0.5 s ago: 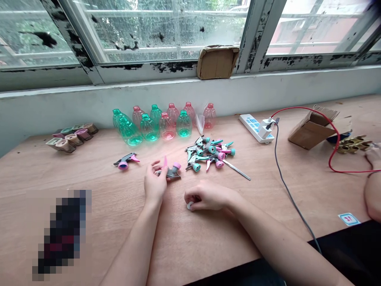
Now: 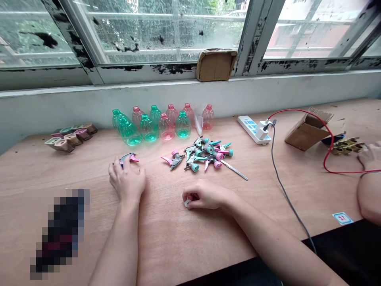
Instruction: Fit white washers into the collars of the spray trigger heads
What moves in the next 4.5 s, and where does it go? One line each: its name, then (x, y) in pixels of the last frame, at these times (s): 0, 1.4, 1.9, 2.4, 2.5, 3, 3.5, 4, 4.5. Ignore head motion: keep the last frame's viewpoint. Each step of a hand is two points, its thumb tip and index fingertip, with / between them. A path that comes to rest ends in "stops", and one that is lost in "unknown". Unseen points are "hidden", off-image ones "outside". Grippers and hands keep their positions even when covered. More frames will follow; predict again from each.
pink and grey spray trigger head: (128, 159) (164, 169) (186, 178) (184, 178) (184, 177) (184, 175) (185, 175) (179, 168) (179, 169)
small white washer: (188, 203) (188, 184) (188, 179) (186, 180) (186, 179) hidden hidden hidden hidden
left hand: (142, 168)/(134, 157) (167, 165)/(165, 163) (186, 168)/(185, 172) (185, 169)/(185, 173) (185, 169)/(185, 173) (184, 166)/(185, 173) (184, 166)/(184, 172) (183, 166)/(180, 164) (183, 168)/(178, 166)
right hand: (190, 207)/(186, 205) (186, 189)/(188, 186) (186, 184)/(190, 174) (187, 180)/(189, 180) (187, 180)/(187, 179) (189, 177)/(184, 176) stops

